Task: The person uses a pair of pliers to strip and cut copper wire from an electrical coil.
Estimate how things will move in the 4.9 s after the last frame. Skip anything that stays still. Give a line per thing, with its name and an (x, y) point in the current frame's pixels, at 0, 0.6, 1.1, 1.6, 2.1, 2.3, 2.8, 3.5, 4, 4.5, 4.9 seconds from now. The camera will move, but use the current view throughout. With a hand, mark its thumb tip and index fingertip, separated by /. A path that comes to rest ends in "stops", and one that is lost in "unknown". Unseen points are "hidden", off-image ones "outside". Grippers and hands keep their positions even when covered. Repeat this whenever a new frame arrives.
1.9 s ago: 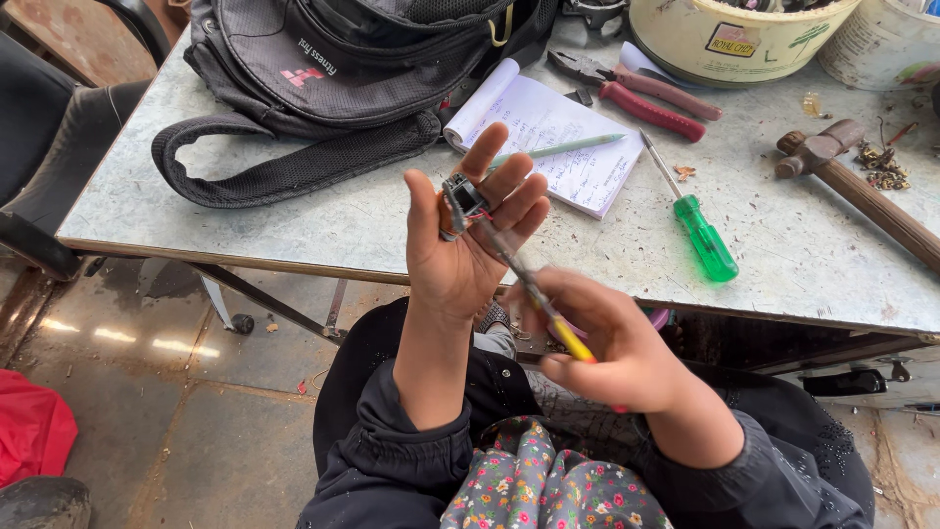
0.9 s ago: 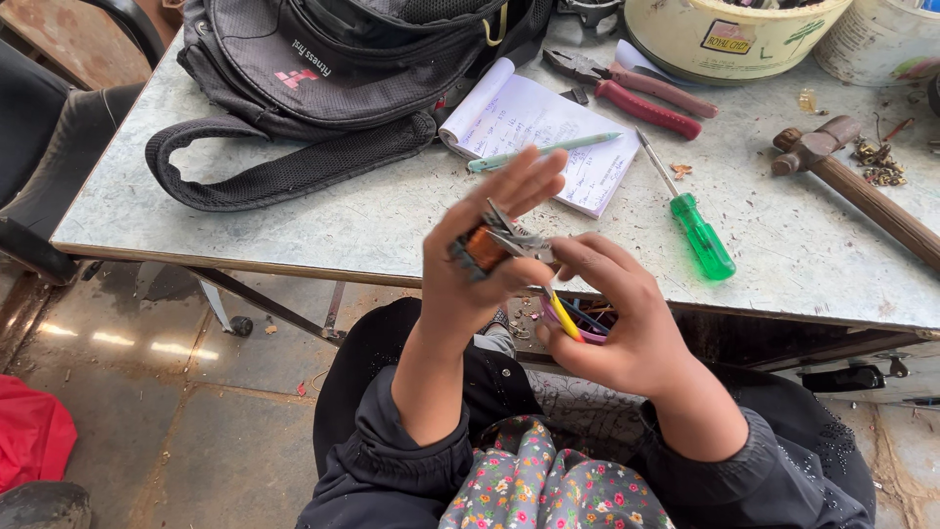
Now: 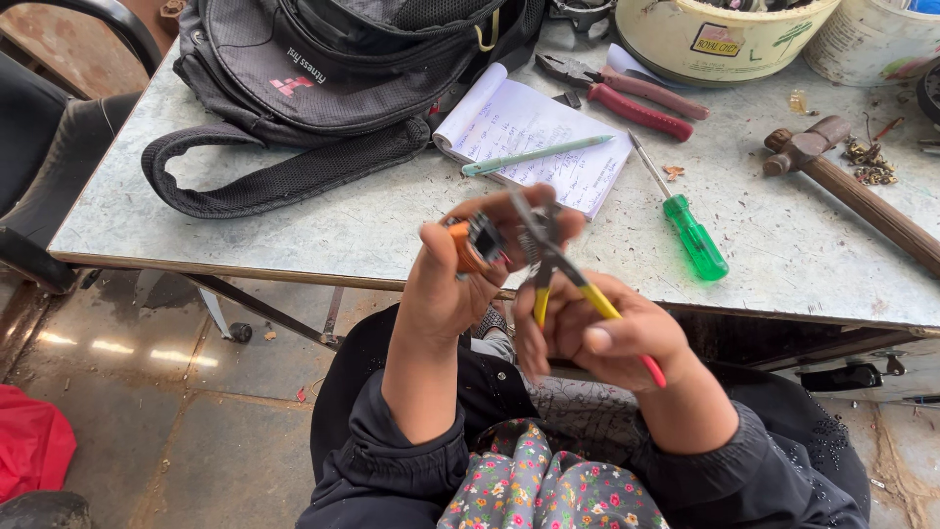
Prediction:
copper wire coil on plastic bobbin: (473, 242) (516, 224) (517, 230) (507, 204) (486, 208) (485, 210) (477, 205) (485, 201) (468, 234) (473, 237) (476, 226)
yellow-and-red-handled cutting pliers: (558, 262) (548, 265) (572, 257) (587, 236) (534, 243) (530, 245) (522, 251) (532, 256) (518, 280) (517, 285) (520, 262)
left hand: (425, 232)/(544, 190) (478, 187)/(531, 175) (500, 207)/(516, 198) (493, 210)/(515, 177) (432, 215)/(495, 182) (442, 223)/(504, 188) (460, 209)/(492, 192) (469, 198)/(497, 196) (471, 239)/(486, 209) (463, 222)/(480, 218) (468, 250)/(492, 199)
right hand: (585, 342)/(525, 308) (548, 314)/(556, 230) (576, 330)/(539, 249) (579, 296)/(598, 210) (538, 277)/(556, 206) (534, 278)/(557, 209) (520, 294)/(537, 231) (529, 310)/(518, 258) (514, 327)/(531, 258) (519, 344)/(497, 294) (518, 311)/(535, 229)

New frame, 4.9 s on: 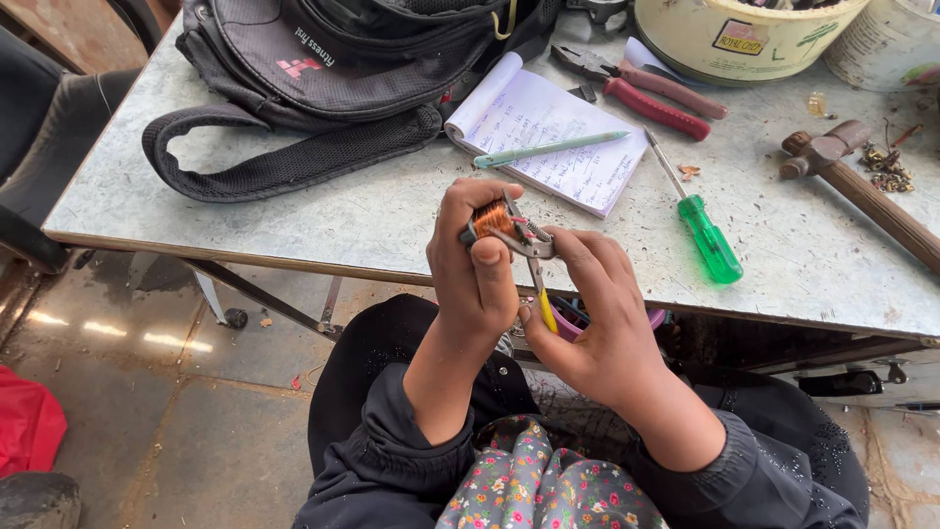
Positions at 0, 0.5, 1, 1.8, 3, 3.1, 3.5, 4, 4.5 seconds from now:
copper wire coil on plastic bobbin: (492, 222) (511, 239) (501, 226) (502, 239) (513, 230) (512, 222) (495, 224) (449, 204) (491, 203)
yellow-and-red-handled cutting pliers: (533, 260) (552, 261) (543, 268) (535, 268) (547, 263) (545, 263) (547, 259) (532, 259) (542, 243)
left hand: (485, 247)/(507, 194) (527, 263)/(524, 200) (551, 226)/(514, 200) (471, 247)/(508, 199) (488, 216)/(524, 173) (484, 208)/(521, 176) (532, 250)/(505, 172) (395, 204)/(470, 181) (437, 186)/(500, 165)
right hand: (530, 310)/(550, 226) (543, 277)/(558, 234) (528, 296)/(540, 214) (525, 281)/(537, 241) (535, 316)/(532, 299) (529, 317)/(527, 294) (533, 321)/(540, 258) (531, 290)/(553, 218) (553, 273)/(574, 200)

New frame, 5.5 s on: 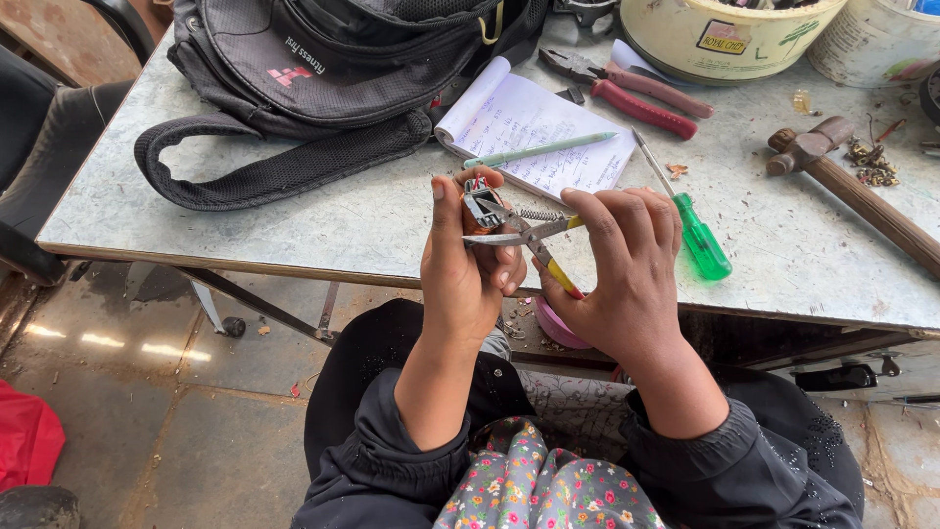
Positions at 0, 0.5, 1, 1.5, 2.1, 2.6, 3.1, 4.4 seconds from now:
copper wire coil on plastic bobbin: (483, 206) (488, 212) (495, 215) (503, 215) (503, 223) (492, 231) (490, 233) (493, 221)
yellow-and-red-handled cutting pliers: (536, 241) (539, 240) (540, 237) (546, 234) (547, 243) (554, 263) (537, 263) (554, 256)
left hand: (430, 186)/(499, 183) (441, 183)/(511, 192) (451, 182)/(519, 196) (458, 187)/(525, 200) (473, 196)/(515, 199) (498, 236)/(504, 206) (439, 224)/(494, 205) (441, 194)/(508, 198)
right hand: (551, 265)/(570, 195) (551, 260)/(573, 189) (547, 255)/(574, 186) (556, 254)/(572, 202) (552, 280)/(564, 233) (546, 313)/(535, 293) (529, 291)/(554, 224) (546, 296)/(569, 244)

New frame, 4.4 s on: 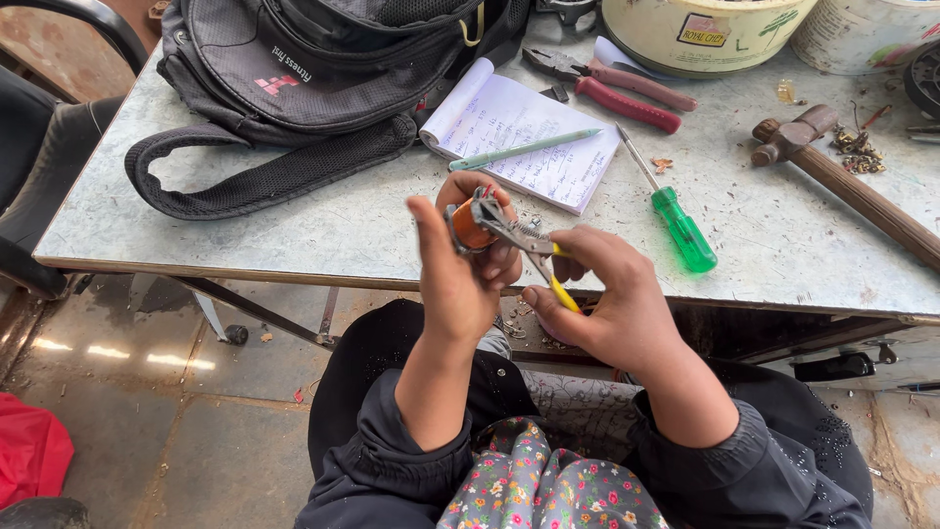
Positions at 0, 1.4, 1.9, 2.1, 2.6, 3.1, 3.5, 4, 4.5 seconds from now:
copper wire coil on plastic bobbin: (473, 223) (509, 209) (501, 203) (493, 201) (468, 194) (457, 208) (479, 212) (520, 223) (512, 214)
yellow-and-red-handled cutting pliers: (538, 256) (568, 236) (561, 252) (552, 258) (532, 263) (537, 256) (539, 251) (566, 231) (564, 237)
left hand: (420, 200)/(488, 201) (533, 232)/(504, 185) (495, 224)/(497, 172) (473, 214)/(497, 166) (454, 212)/(463, 164) (480, 236)/(444, 192) (509, 242)/(470, 203) (544, 245)/(515, 201) (538, 240)/(509, 190)
right hand: (532, 295)/(552, 243) (552, 266)/(565, 247) (563, 317)/(554, 323) (564, 318)/(551, 333) (520, 310)/(521, 302) (510, 301)/(534, 243) (514, 295)/(542, 233) (537, 271)/(573, 218) (541, 285)/(550, 280)

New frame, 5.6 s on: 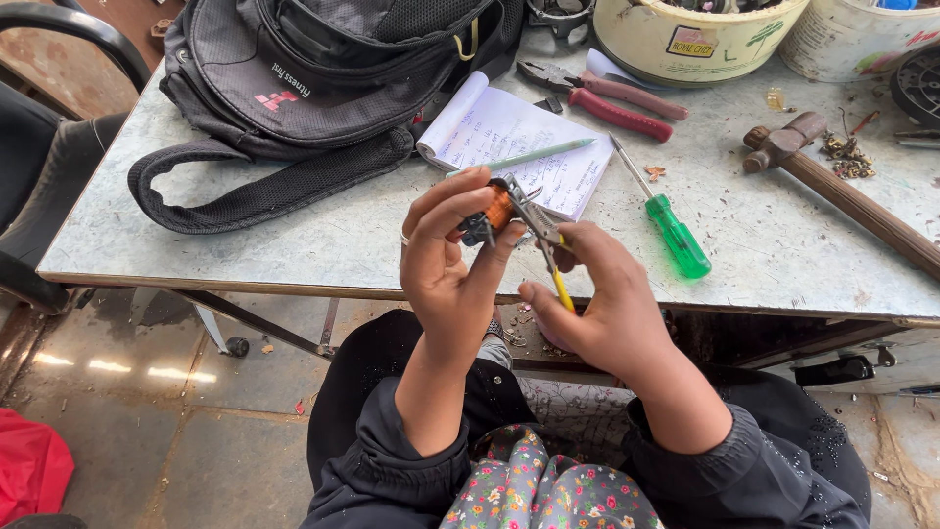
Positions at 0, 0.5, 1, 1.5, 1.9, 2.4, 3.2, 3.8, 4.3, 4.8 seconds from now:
copper wire coil on plastic bobbin: (492, 212) (461, 187) (454, 191) (470, 205) (491, 202) (451, 221) (466, 235) (449, 244) (456, 249) (461, 249)
yellow-and-red-handled cutting pliers: (546, 242) (565, 236) (570, 224) (542, 247) (563, 237) (548, 243) (511, 261) (492, 281) (500, 288) (502, 293)
left hand: (522, 229)/(484, 193) (463, 206)/(460, 163) (447, 193)/(447, 156) (479, 227)/(465, 177) (504, 227)/(474, 170) (429, 222)/(449, 177) (414, 246)/(464, 209) (411, 231)/(439, 228) (416, 227)/(447, 230) (423, 221)/(451, 229)
right hand: (526, 291)/(548, 237) (551, 296)/(547, 301) (570, 283)/(528, 264) (521, 283)/(557, 220) (530, 279)/(570, 212) (530, 276)/(564, 213) (510, 288)/(531, 222) (485, 312)/(503, 287) (495, 344)/(510, 329) (496, 358)/(512, 337)

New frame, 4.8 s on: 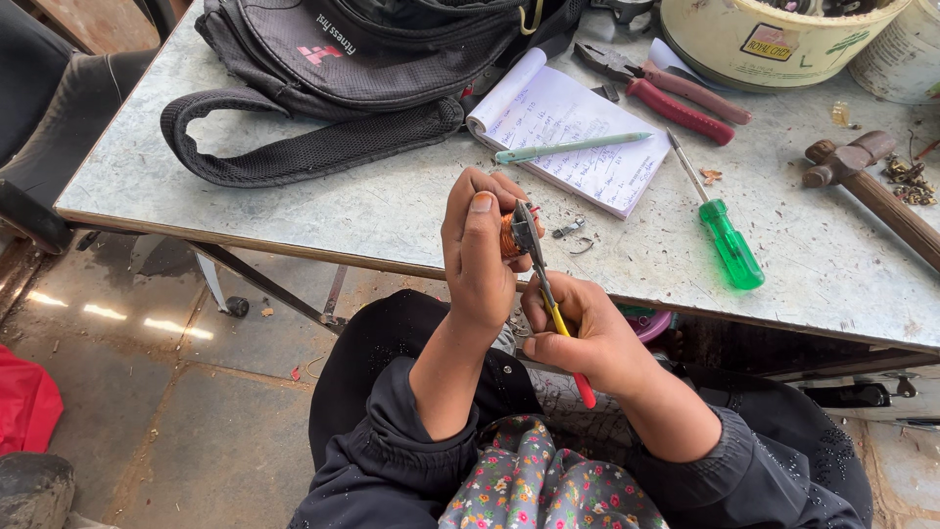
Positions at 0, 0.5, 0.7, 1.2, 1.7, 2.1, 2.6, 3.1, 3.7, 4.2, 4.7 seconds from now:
copper wire coil on plastic bobbin: (515, 232) (510, 223) (516, 220) (571, 281) (591, 281) (562, 236) (577, 239) (550, 235) (535, 218) (573, 226) (559, 228)
yellow-and-red-handled cutting pliers: (543, 282) (557, 312) (604, 276) (624, 294) (637, 288) (641, 278) (610, 272) (609, 264) (617, 249) (600, 257) (585, 270)
left hand: (479, 198)/(505, 210) (491, 173)/(516, 201) (491, 175)/(518, 200) (613, 279)/(628, 252) (629, 280)/(643, 260) (499, 197)/(579, 186) (526, 204)/(592, 190) (491, 187)/(573, 186) (474, 177)/(548, 176) (517, 214)/(566, 193) (519, 211)/(558, 216)
right hand: (532, 348)/(549, 329) (565, 390)/(572, 367) (585, 359)/(580, 324) (601, 344)/(612, 260) (628, 356)/(643, 251) (617, 299)/(673, 242) (586, 304)/(628, 237) (615, 283)/(643, 221) (632, 283)/(654, 215) (593, 285)/(632, 221) (584, 308)/(603, 259)

